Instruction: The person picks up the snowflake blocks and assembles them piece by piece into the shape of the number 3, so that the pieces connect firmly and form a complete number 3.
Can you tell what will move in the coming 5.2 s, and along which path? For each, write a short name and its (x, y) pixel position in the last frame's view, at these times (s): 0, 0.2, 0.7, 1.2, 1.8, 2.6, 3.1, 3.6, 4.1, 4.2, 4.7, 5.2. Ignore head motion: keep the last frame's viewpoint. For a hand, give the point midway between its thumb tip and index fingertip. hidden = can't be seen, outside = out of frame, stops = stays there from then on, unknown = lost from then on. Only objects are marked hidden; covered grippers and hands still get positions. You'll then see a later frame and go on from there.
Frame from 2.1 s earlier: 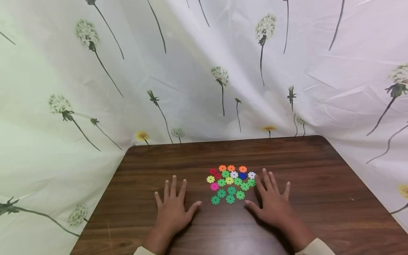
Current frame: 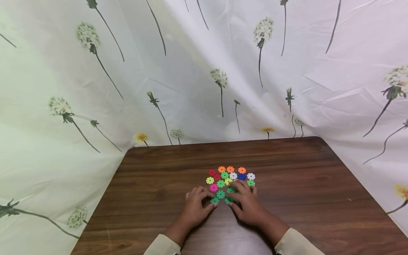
dark green snowflake block: (215, 200) (215, 200) (214, 201) (215, 201) (214, 198) (219, 188) (220, 189) (221, 192) stops
dark green snowflake block: (229, 200) (229, 200) (230, 201) (231, 200) (231, 195) (230, 189) (228, 189) (227, 192) stops
left hand: (208, 201) (208, 201) (207, 200) (207, 200) (207, 198) (211, 187) (212, 188) (213, 191) (213, 194) (213, 194) (213, 193) (211, 191)
right hand: (218, 199) (219, 200) (219, 200) (219, 202) (218, 194) (220, 188) (219, 189) (217, 192) stops

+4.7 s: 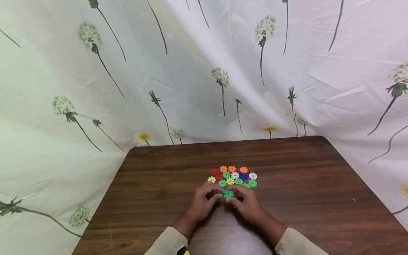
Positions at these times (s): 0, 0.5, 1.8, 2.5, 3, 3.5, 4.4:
right hand: (217, 194) (217, 192) (221, 191) (221, 195) (220, 193) (221, 192) (224, 185)

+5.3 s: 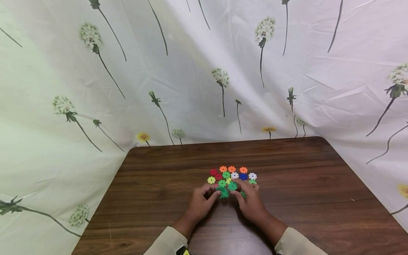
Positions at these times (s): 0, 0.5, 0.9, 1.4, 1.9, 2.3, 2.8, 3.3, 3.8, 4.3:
dark green snowflake block: (233, 186) (231, 189) (229, 190) (229, 192) (229, 193) (228, 194) (228, 194) (228, 190) (227, 192) (225, 194)
left hand: (213, 190) (213, 191) (214, 192) (215, 193) (215, 193) (214, 194) (215, 194) (215, 193) (217, 194) (220, 196)
right hand: (223, 186) (221, 189) (220, 190) (219, 192) (219, 192) (218, 193) (217, 194) (220, 188) (220, 190) (218, 191)

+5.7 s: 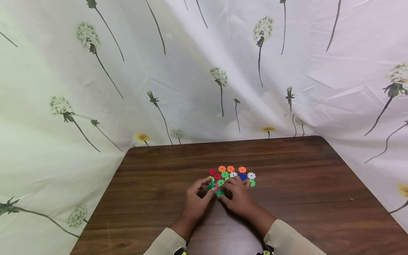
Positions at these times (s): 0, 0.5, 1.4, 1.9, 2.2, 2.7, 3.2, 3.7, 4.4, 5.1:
dark green snowflake block: (211, 184) (209, 184) (209, 187) (212, 189) (214, 189) (218, 190) (219, 189) (219, 190) (220, 190) hidden
dark green snowflake block: (220, 193) (220, 193) (222, 192) (223, 185) (222, 183) (223, 182) (222, 184) (221, 184) stops
left hand: (206, 183) (206, 181) (206, 183) (209, 185) (210, 186) stops
right hand: (210, 193) (211, 193) (213, 193) (214, 184) (215, 183) (216, 181) (213, 183) (212, 183) (214, 182) (216, 180)

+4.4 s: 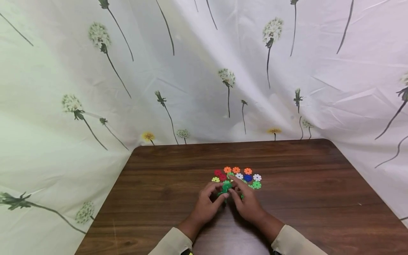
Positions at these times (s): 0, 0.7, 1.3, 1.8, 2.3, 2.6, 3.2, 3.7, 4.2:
light green snowflake block: hidden (244, 196) (244, 196) (244, 196) (245, 195) (245, 195) (243, 190) (239, 188) (235, 185)
right hand: (220, 182) (222, 181) (226, 186) (228, 192) (232, 196) (232, 197) (229, 192) (228, 188) (225, 184)

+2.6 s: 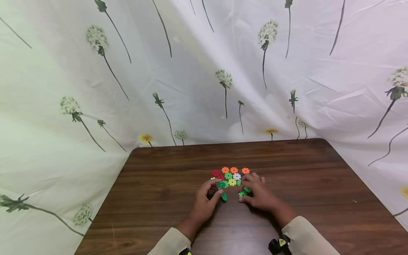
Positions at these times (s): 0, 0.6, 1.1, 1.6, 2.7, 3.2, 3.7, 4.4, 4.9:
light green snowflake block: (242, 194) (240, 190) (237, 188) (233, 185) (230, 185) (229, 186) (228, 188) (226, 187) (224, 185)
right hand: (230, 196) (227, 191) (225, 187) (222, 184) (219, 185) (219, 185) (218, 187) (217, 186) (223, 184)

